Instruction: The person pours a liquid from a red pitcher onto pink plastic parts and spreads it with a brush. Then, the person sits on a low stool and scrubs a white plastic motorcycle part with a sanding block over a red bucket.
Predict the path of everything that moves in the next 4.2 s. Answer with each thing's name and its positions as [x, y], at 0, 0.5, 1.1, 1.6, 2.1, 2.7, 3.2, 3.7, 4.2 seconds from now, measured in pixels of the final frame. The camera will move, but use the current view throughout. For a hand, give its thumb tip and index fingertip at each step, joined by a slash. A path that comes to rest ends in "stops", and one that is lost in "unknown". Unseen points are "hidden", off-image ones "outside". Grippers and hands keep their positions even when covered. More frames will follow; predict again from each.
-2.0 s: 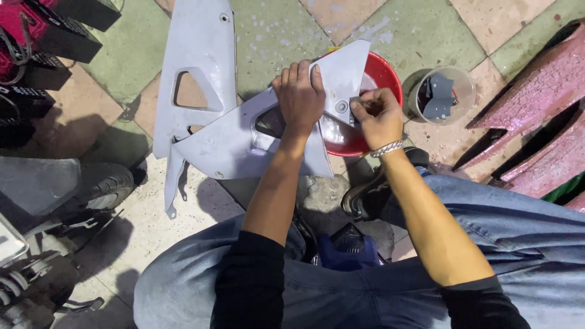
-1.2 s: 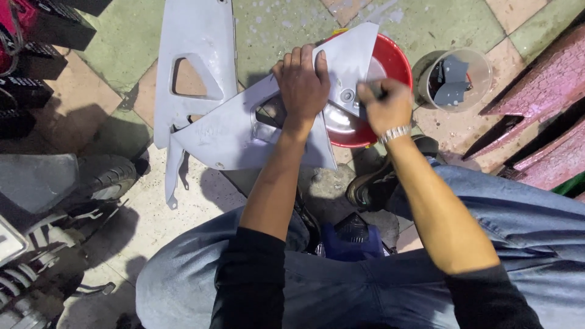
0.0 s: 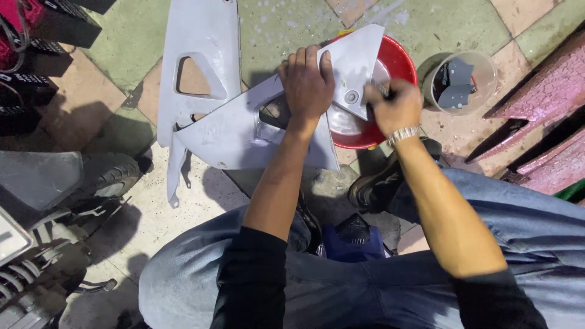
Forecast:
dark grey sandpaper piece: [378, 92] [376, 78] [375, 99] [377, 98] [378, 82] [378, 70] [373, 81] [368, 97] [367, 123]
right hand: [368, 90]/[382, 92] [367, 79]/[383, 86] [365, 102]/[376, 107] [368, 98]/[379, 106] [364, 81]/[383, 92] [368, 67]/[376, 77] [372, 72]/[366, 84] [370, 84]/[355, 93] [369, 117]/[362, 120]

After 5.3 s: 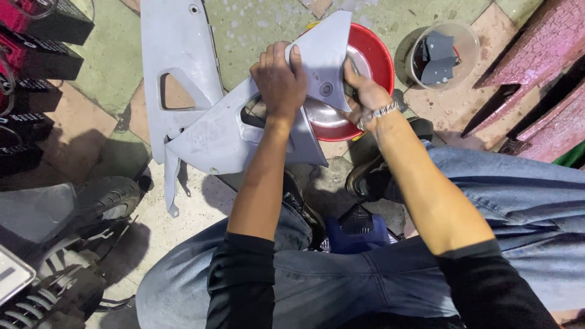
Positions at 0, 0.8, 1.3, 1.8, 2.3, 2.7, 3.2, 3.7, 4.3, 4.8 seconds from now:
grey-white triangular motorcycle panel: [250, 91] [244, 94] [242, 93] [245, 95] [244, 95] [244, 95] [241, 96] [235, 98] stops
dark grey sandpaper piece: [350, 78] [347, 78] [339, 84] [333, 70] [329, 67] [336, 68] [336, 69] [320, 88] [319, 80] [330, 57]
left hand: [296, 50]/[290, 46] [290, 50]/[283, 48] [291, 51]/[282, 47] [294, 56]/[284, 50] [291, 54]/[284, 50] [288, 54]/[282, 50] [285, 52]/[277, 49] [282, 52]/[273, 49] [277, 57]/[269, 53] [278, 57]/[272, 58]
right hand: [349, 60]/[336, 82] [334, 81]/[344, 75] [325, 88]/[346, 69] [317, 78]/[341, 69] [316, 81]/[341, 67] [316, 80]/[345, 69] [342, 71]/[355, 19] [300, 135]/[308, 94] [305, 135]/[304, 89] [306, 120]/[309, 62]

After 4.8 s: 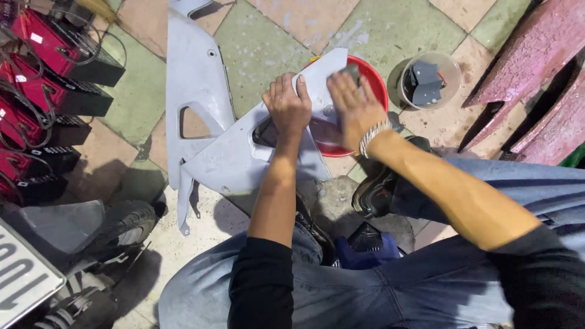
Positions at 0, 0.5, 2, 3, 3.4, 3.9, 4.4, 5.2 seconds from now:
dark grey sandpaper piece: [347, 75] [332, 85] [346, 108] [352, 115] [347, 112] [345, 111] [349, 124] [352, 116]
right hand: [326, 132]/[329, 80] [322, 140]/[317, 96] [333, 156]/[332, 114] [341, 116]/[351, 118] [339, 111]/[353, 122] [338, 112]/[346, 120] [342, 127]/[345, 124] [341, 124]/[346, 112]

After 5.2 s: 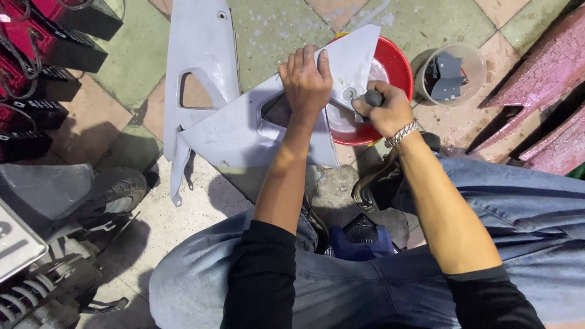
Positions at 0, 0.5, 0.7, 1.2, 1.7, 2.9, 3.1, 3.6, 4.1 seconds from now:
dark grey sandpaper piece: [371, 99] [374, 102] [369, 100] [370, 101] [369, 105] [378, 108] [378, 109] [394, 108] [375, 103]
right hand: [358, 107]/[365, 94] [360, 108]/[365, 101] [356, 92]/[365, 105] [361, 104]/[370, 112] [359, 112]/[367, 105] [362, 116]/[367, 105] [361, 115]/[368, 107] [383, 114]/[389, 107] [364, 103]/[373, 106]

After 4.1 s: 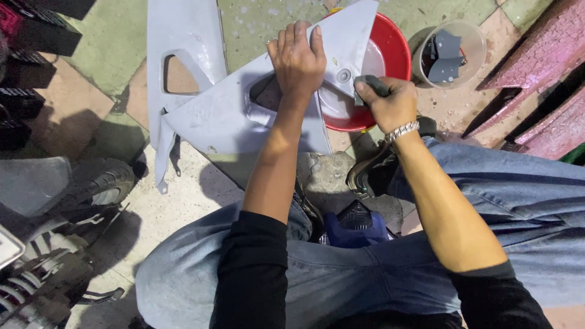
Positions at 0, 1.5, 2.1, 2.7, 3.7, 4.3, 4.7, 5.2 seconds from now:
dark grey sandpaper piece: [371, 87] [383, 98] [371, 104] [371, 100] [372, 90] [373, 100] [362, 90] [356, 92]
right hand: [360, 87]/[369, 90] [376, 106]/[375, 89] [357, 101]/[371, 99] [360, 101]/[369, 98] [357, 93]/[364, 92] [359, 98]/[368, 97] [349, 93]/[366, 80] [344, 95]/[360, 88]

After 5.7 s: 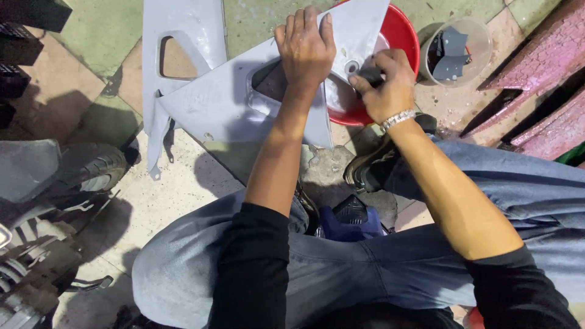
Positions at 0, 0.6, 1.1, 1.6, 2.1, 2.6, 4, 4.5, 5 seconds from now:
dark grey sandpaper piece: [368, 74] [369, 78] [363, 64] [367, 74] [365, 70] [357, 65] [364, 67] [365, 65] [356, 62]
left hand: [327, 16]/[316, 12] [325, 12]/[314, 9] [325, 12]/[313, 6] [324, 12]/[313, 3] [323, 13]/[311, 7] [321, 12]/[307, 4] stops
right hand: [354, 81]/[369, 70] [355, 83]/[370, 73] [352, 71]/[363, 57] [353, 80]/[368, 69] [350, 79]/[367, 61] [343, 74]/[362, 58] [349, 78]/[371, 57] [347, 78]/[364, 61] [338, 72]/[360, 61]

